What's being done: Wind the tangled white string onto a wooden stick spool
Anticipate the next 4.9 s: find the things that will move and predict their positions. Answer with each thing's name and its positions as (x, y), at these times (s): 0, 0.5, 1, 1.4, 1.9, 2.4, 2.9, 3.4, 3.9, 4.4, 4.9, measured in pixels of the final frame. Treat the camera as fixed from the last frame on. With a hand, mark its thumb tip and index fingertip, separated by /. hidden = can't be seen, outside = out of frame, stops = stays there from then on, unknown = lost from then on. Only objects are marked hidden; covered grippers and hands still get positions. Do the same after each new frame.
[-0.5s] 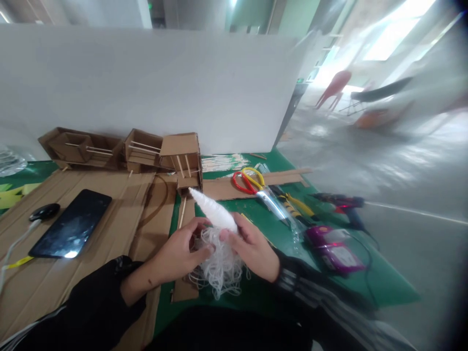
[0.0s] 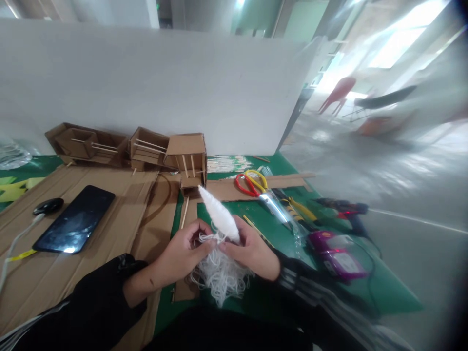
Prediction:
wooden stick spool wound with white string: (219, 214) (223, 213) (232, 208) (236, 204) (248, 200) (219, 214) (223, 212) (225, 211) (228, 208) (220, 213) (224, 209)
tangled bundle of white string: (221, 269) (219, 261) (214, 262) (211, 261) (214, 260) (210, 267) (210, 265) (211, 262) (212, 263) (211, 266) (211, 261)
left hand: (215, 240)/(210, 238) (204, 232)/(200, 227) (209, 236)/(208, 227) (204, 225)/(205, 228) (211, 239)/(206, 226) (210, 239)/(207, 228) (210, 241)/(210, 225) (209, 237)/(206, 223) (215, 239)/(212, 227) (216, 238)/(212, 226) (204, 228)/(201, 218)
right hand: (218, 244)/(221, 228) (225, 242)/(223, 227) (233, 240)/(229, 221) (235, 234)/(231, 218) (238, 224)/(240, 219) (212, 244)/(215, 226) (216, 242)/(218, 230) (219, 239)/(222, 229) (222, 234)/(226, 229) (216, 244)/(222, 229) (225, 235)/(225, 226)

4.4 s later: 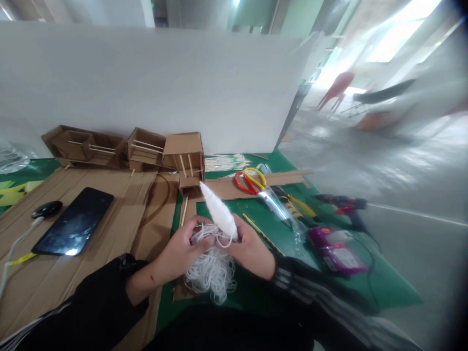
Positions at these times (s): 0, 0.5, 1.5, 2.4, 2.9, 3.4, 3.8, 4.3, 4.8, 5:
wooden stick spool wound with white string: (219, 212) (223, 208) (240, 197) (256, 217) (245, 241) (235, 245) (225, 217) (222, 211) (216, 205) (217, 204)
tangled bundle of white string: (211, 264) (211, 259) (215, 260) (215, 265) (212, 265) (218, 272) (217, 269) (214, 270) (214, 266) (214, 264)
left hand: (215, 237)/(211, 225) (202, 227)/(199, 217) (204, 240)/(201, 229) (207, 235)/(222, 232) (203, 232)/(218, 220) (229, 256)/(236, 216) (229, 231)/(233, 185) (237, 229)/(239, 214) (234, 219)/(233, 207) (232, 219)/(231, 202)
right hand: (215, 242)/(221, 227) (224, 234)/(224, 224) (233, 224)/(239, 220) (259, 242)/(250, 237) (261, 256)/(257, 252) (248, 257)/(245, 252) (234, 232)/(231, 234) (235, 237)/(235, 240) (235, 225)/(229, 222) (239, 222)/(235, 221)

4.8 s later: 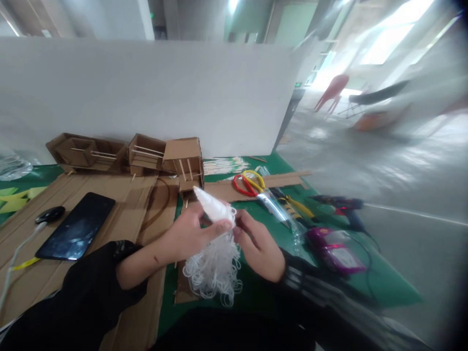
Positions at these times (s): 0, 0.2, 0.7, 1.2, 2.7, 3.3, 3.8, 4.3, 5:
wooden stick spool wound with white string: (215, 208) (216, 207) (211, 204) (176, 198) (205, 201) (209, 211) (207, 212) (199, 207) (197, 208)
tangled bundle of white string: (214, 267) (214, 265) (214, 263) (212, 260) stops
left hand: (232, 221)/(231, 209) (230, 221)/(229, 205) (227, 217)/(224, 203) (185, 202)/(193, 192) (205, 212)/(210, 233) (208, 219)/(217, 233) (209, 220)/(207, 229) (201, 218)/(203, 217) (201, 220)/(204, 206)
right hand: (233, 227)/(228, 224) (237, 224)/(233, 223) (236, 230)/(238, 235) (257, 217)/(259, 226) (249, 208)/(244, 214) (255, 200)/(250, 220) (256, 198)/(248, 220) (240, 210)/(238, 210) (241, 213)/(239, 221)

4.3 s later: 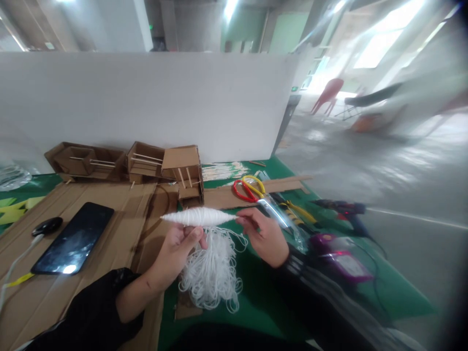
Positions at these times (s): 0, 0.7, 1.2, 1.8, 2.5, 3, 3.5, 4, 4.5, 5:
left hand: (201, 228)/(203, 226) (201, 230)/(204, 214) (200, 229)/(203, 226) (201, 229)/(203, 225) (199, 227)/(202, 228) (200, 228)/(201, 228) (201, 228)/(201, 229) (201, 228)/(200, 226) (201, 229)/(201, 219) (207, 234)/(202, 212)
right hand: (241, 219)/(238, 218) (242, 221)/(240, 230) (244, 218)/(242, 233) (246, 219)/(244, 230) (244, 224)/(243, 235) (241, 227)/(240, 230) (245, 224)/(243, 241) (243, 228)/(243, 244) (238, 230)/(237, 231) (239, 229)/(238, 236)

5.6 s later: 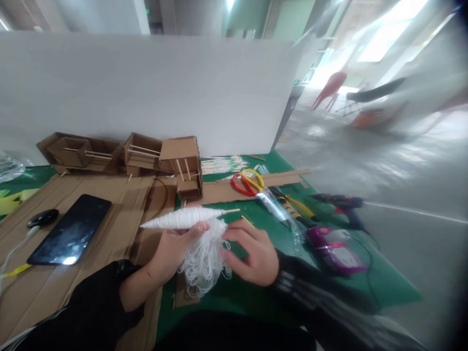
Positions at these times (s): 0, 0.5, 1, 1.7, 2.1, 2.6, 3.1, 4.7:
wooden stick spool wound with white string: (185, 217) (180, 214) (191, 236) (189, 245) stops
tangled bundle of white string: (204, 257) (209, 256) (217, 258) (225, 259) (224, 259) (224, 260) (226, 260) (230, 261)
left hand: (203, 224)/(200, 214) (201, 218)/(202, 230) (212, 240)/(209, 227) (213, 246)/(211, 233) (213, 245)/(208, 233) (213, 247)/(208, 233) (214, 248)/(209, 233) (213, 247)/(213, 237)
right hand: (224, 246)/(225, 238) (227, 250)/(225, 250) (238, 246)/(237, 239) (249, 235)/(246, 226) (251, 258)/(245, 255) (244, 257)/(238, 254) (245, 262)/(243, 261) (312, 309)/(315, 305)

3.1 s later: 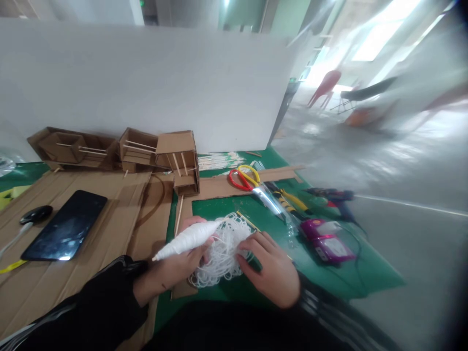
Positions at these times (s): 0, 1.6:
right hand: (241, 253)/(239, 252) (305, 295)/(307, 291)

